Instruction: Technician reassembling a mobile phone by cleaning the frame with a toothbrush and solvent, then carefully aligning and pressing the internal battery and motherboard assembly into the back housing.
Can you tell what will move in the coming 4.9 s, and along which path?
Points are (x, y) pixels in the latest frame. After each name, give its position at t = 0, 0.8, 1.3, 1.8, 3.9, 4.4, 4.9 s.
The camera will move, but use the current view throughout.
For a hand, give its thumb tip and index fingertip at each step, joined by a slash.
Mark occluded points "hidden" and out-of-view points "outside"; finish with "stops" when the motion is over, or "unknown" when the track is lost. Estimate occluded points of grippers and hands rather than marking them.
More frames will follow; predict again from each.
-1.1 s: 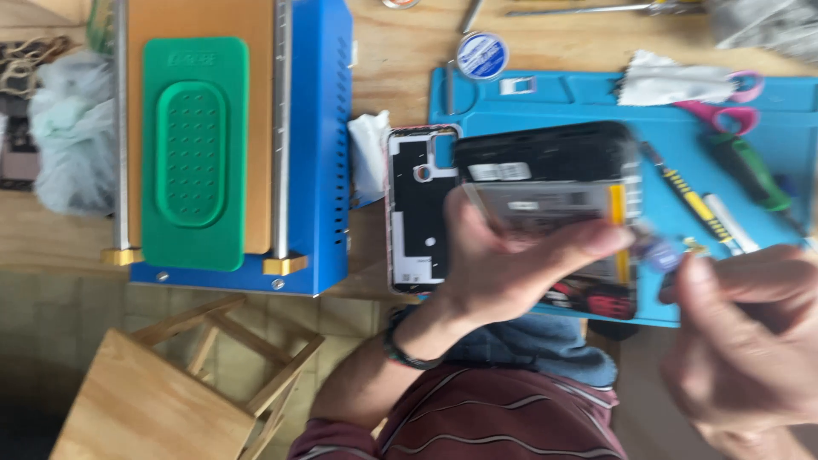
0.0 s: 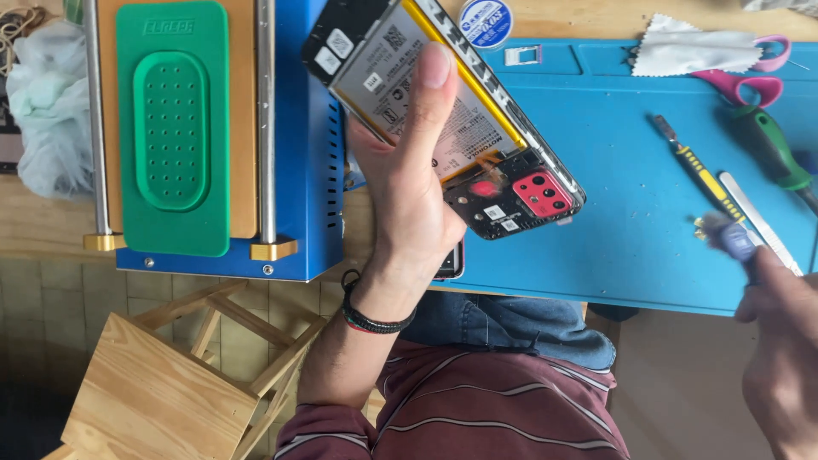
phone assembly with exposed battery: (441, 109) (601, 188) (642, 252) (640, 260) (600, 250) hidden hidden
purple and white toothbrush: (736, 240) (788, 220) (711, 251) (742, 263) (691, 107) stops
left hand: (442, 76)/(433, 57) (642, 236)/(624, 205) (680, 293)/(620, 259) (684, 304)/(627, 272) (568, 261)/(598, 219) (497, 299)/(488, 285) (491, 199)/(385, 111)
right hand: (763, 289)/(723, 270) (804, 240)/(802, 190) (756, 215)/(748, 227) (777, 207)/outside unknown

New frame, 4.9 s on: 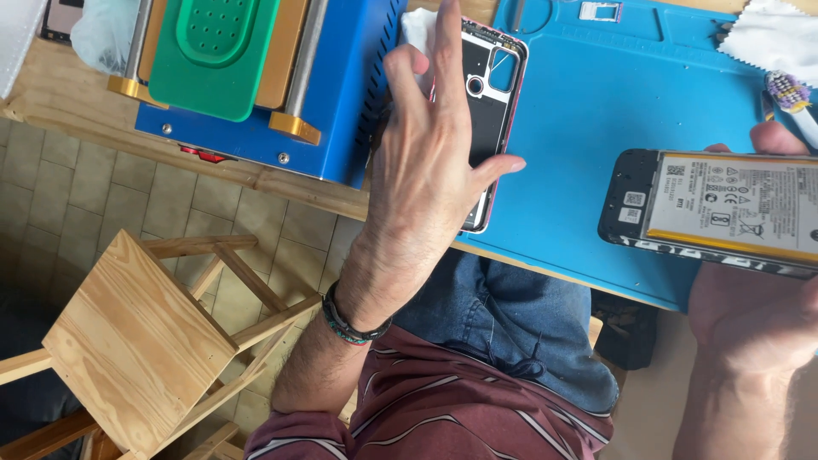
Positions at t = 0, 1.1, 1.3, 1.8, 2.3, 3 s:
phone assembly with exposed battery: hidden (680, 207) (648, 209) (618, 184) (511, 152) (472, 147)
pink phone back housing: (486, 121) (472, 133) (461, 152) (470, 147) (466, 136) (415, 136)
left hand: (529, 163)/(443, 14) (494, 186)/(458, 45) (454, 217)/(475, 67) (423, 209)/(470, 53) (418, 199)/(487, 17) (416, 183)/(453, 43)

